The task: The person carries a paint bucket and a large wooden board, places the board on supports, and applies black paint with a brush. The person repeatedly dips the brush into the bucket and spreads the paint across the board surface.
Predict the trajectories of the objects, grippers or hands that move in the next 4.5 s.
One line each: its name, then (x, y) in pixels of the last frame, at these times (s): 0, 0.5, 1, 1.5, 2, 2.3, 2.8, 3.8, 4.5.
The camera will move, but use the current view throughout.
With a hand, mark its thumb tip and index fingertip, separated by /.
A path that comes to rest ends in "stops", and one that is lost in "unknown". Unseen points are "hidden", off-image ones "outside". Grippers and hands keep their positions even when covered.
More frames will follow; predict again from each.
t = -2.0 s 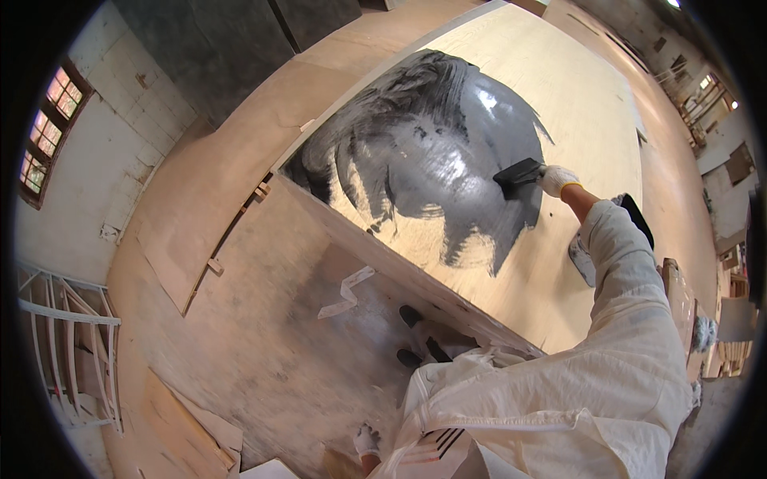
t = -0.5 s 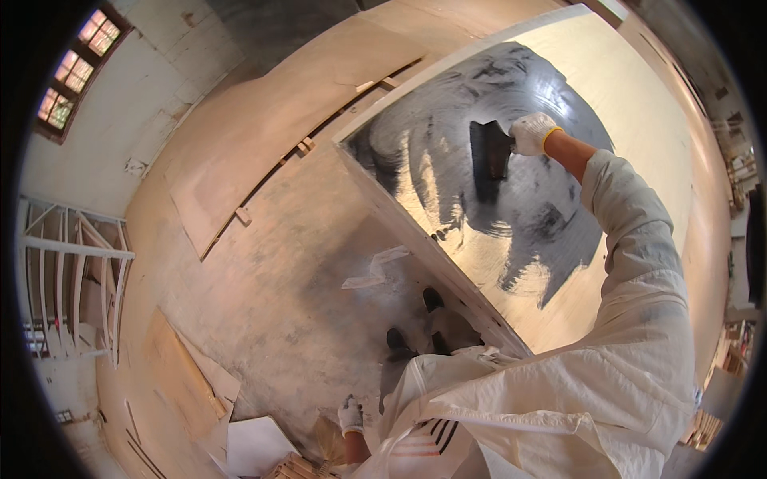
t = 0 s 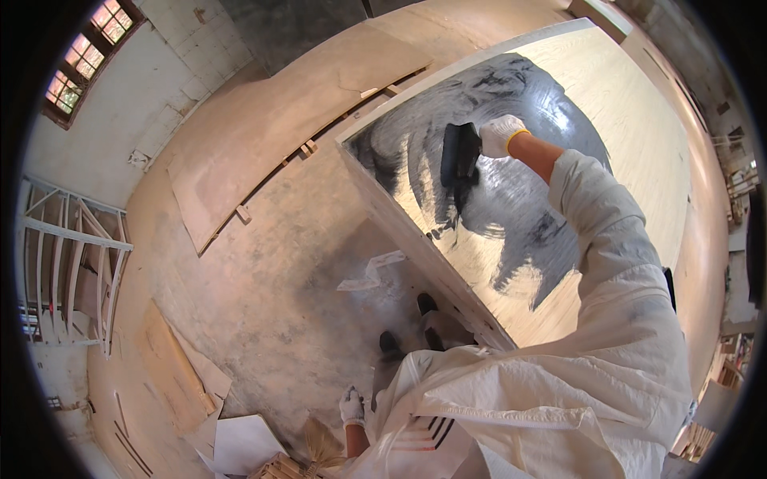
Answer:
wide black paint scraper: (464, 150) (574, 261) (671, 304) (665, 295) (659, 287) (682, 295) (590, 377) (583, 400) (493, 289)
left hand: (353, 388)/(353, 383) (339, 362)/(341, 359) (378, 348)/(379, 343) (396, 405)/(394, 399) (399, 382)/(397, 375) (369, 375)/(370, 371) (366, 346)/(369, 342) (363, 384)/(361, 382) (298, 330)/(301, 327)
right hand: (486, 149)/(490, 144) (598, 279)/(601, 270) (687, 329)/(684, 321) (650, 300)/(651, 293) (661, 308)/(665, 301) (687, 321)/(688, 312) (581, 407)/(590, 399) (564, 422)/(575, 412) (463, 315)/(485, 304)

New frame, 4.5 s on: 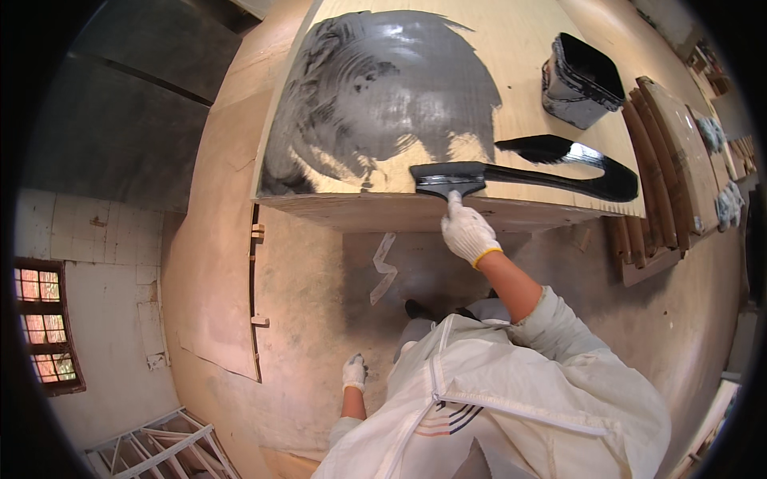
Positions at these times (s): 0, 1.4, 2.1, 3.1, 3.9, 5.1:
wide black paint scraper: (449, 180) (412, 151) (514, 189) (590, 160) (604, 204) (606, 201)
left hand: (360, 355)/(361, 352) (354, 331)/(356, 328) (375, 340)/(375, 337) (397, 323)/(395, 317) (399, 317)/(398, 315) (381, 309)/(381, 305)
right hand: (447, 219)/(457, 197) (409, 175)/(417, 174) (519, 226)/(525, 207) (597, 185)/(593, 175) (608, 238)/(609, 221) (602, 227)/(607, 215)

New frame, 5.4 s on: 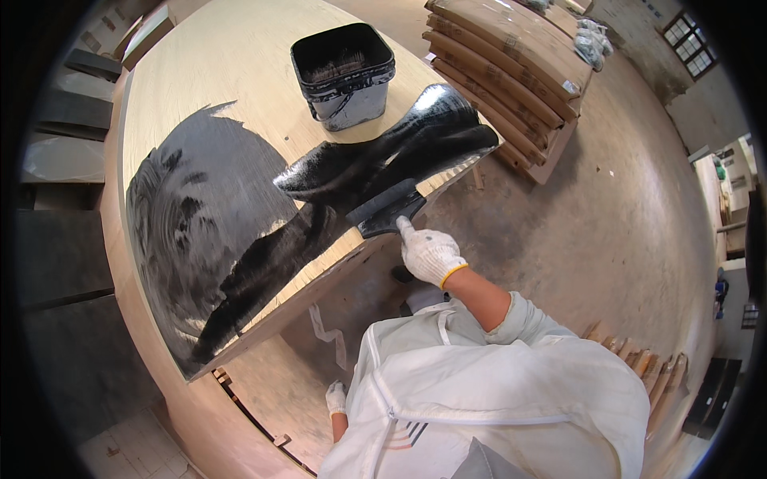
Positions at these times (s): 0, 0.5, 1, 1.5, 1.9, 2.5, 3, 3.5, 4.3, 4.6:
wide black paint scraper: (388, 210) (399, 224) (359, 251) (326, 212) (273, 267) (193, 313) (215, 322) (236, 315) (229, 328) (204, 336)
left hand: (339, 380)/(337, 376) (361, 389)/(361, 385) (354, 393)/(355, 388) (371, 425)/(374, 422) (395, 398)/(394, 396) (445, 392)/(445, 389) (431, 400)/(429, 397) (435, 390)/(434, 386) (460, 368)/(458, 366) (450, 378)/(448, 376)
right hand: (413, 246)/(407, 222) (429, 255)/(422, 232) (394, 278)/(383, 253) (359, 219)/(342, 203) (306, 238)/(285, 247) (186, 285)/(183, 298) (201, 287)/(204, 307) (217, 278)/(225, 299) (205, 293)/(215, 317) (184, 303)/(192, 323)

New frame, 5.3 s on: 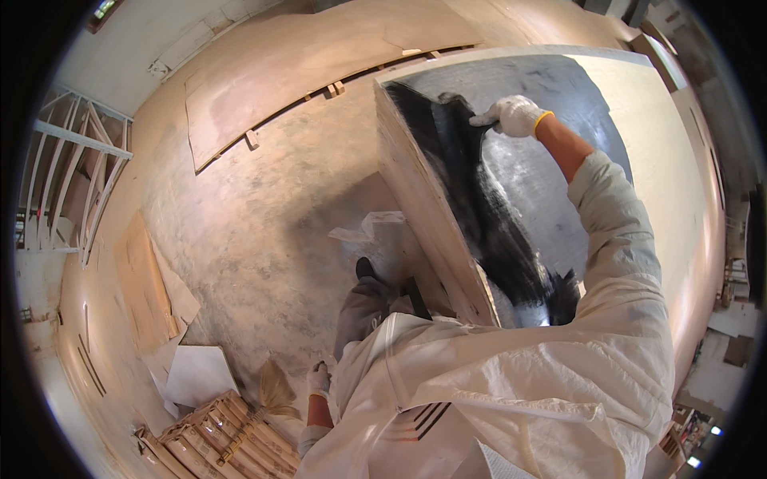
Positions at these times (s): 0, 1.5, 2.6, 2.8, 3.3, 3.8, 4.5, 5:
wide black paint scraper: (453, 127) (546, 272) (520, 341) (533, 369) (534, 378) (535, 420) (561, 401) (538, 417)
left hand: (323, 360)/(324, 358) (369, 442)/(371, 439) (376, 433)/(374, 428) (379, 440)/(377, 434) (397, 447)/(396, 444) (456, 457)/(452, 452) (514, 436)/(511, 432) (550, 411)/(544, 408)
right hand: (501, 128)/(473, 123) (584, 277)/(562, 265) (556, 331)/(537, 333) (564, 364)/(547, 363) (566, 372)/(545, 371) (557, 414)/(547, 409) (589, 385)/(572, 389) (545, 410)/(539, 412)

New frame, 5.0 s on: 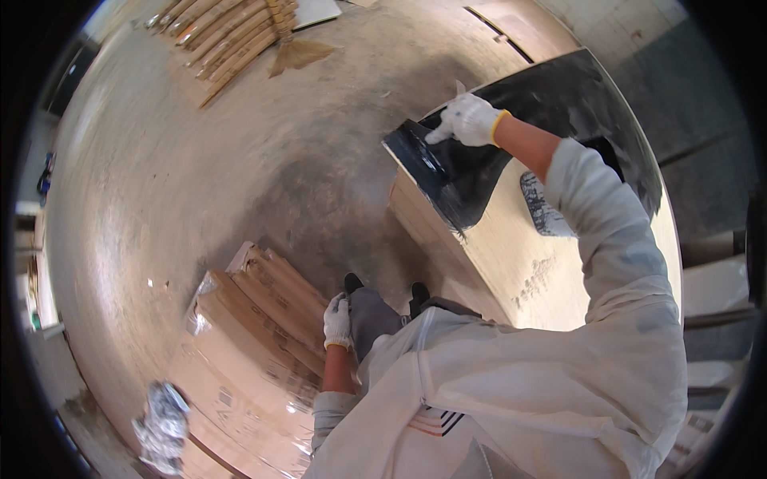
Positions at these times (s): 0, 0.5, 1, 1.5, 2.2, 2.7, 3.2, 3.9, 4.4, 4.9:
wide black paint scraper: (419, 153) (417, 163) (485, 254) (497, 269) (504, 280) (566, 294) (582, 326) (552, 242) (571, 154) (561, 153)
square paint bucket: (569, 188) (569, 188) (569, 188) (576, 186) (598, 220) (639, 314) (641, 354) stops
left hand: (344, 299)/(344, 292) (379, 335)/(376, 328) (392, 308)/(391, 298) (568, 183)/(544, 181) (597, 219)/(591, 213) (642, 317)/(637, 310) (645, 358)/(647, 342) (520, 294)/(517, 275) (380, 326)/(379, 324) (362, 314)/(363, 312)
right hand: (452, 132)/(437, 141) (448, 138)/(428, 148) (521, 241)/(501, 241) (517, 262)/(510, 259) (518, 283)/(520, 277) (556, 320)/(558, 308) (573, 349)/(580, 333) (560, 278)/(560, 252) (592, 174)/(583, 158) (586, 171)/(573, 157)

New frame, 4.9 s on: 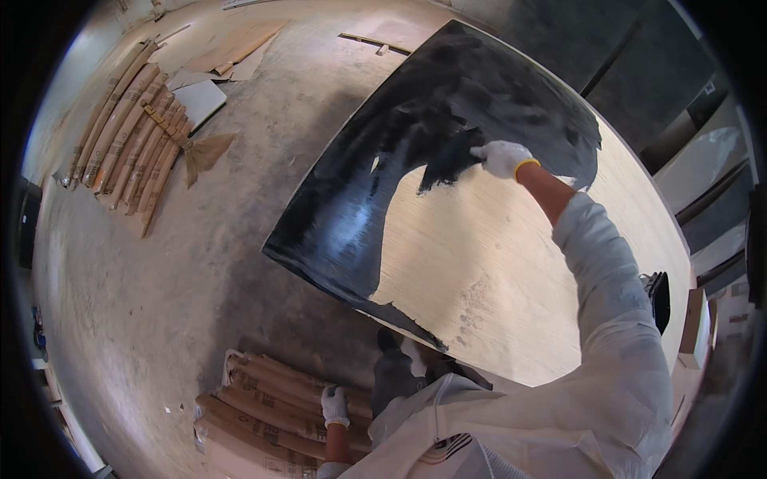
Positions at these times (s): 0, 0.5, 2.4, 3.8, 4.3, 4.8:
wide black paint scraper: (455, 156) (407, 202) (394, 257) (445, 313) (436, 291) (489, 339)
left hand: (339, 387)/(339, 385) (348, 391)/(347, 389) (392, 407)/(390, 403) (363, 477)/outside stops
right hand: (491, 160)/(472, 152) (452, 212)/(431, 198) (430, 235)/(410, 244) (482, 283)/(459, 295) (472, 263)/(450, 276) (513, 306)/(495, 319)

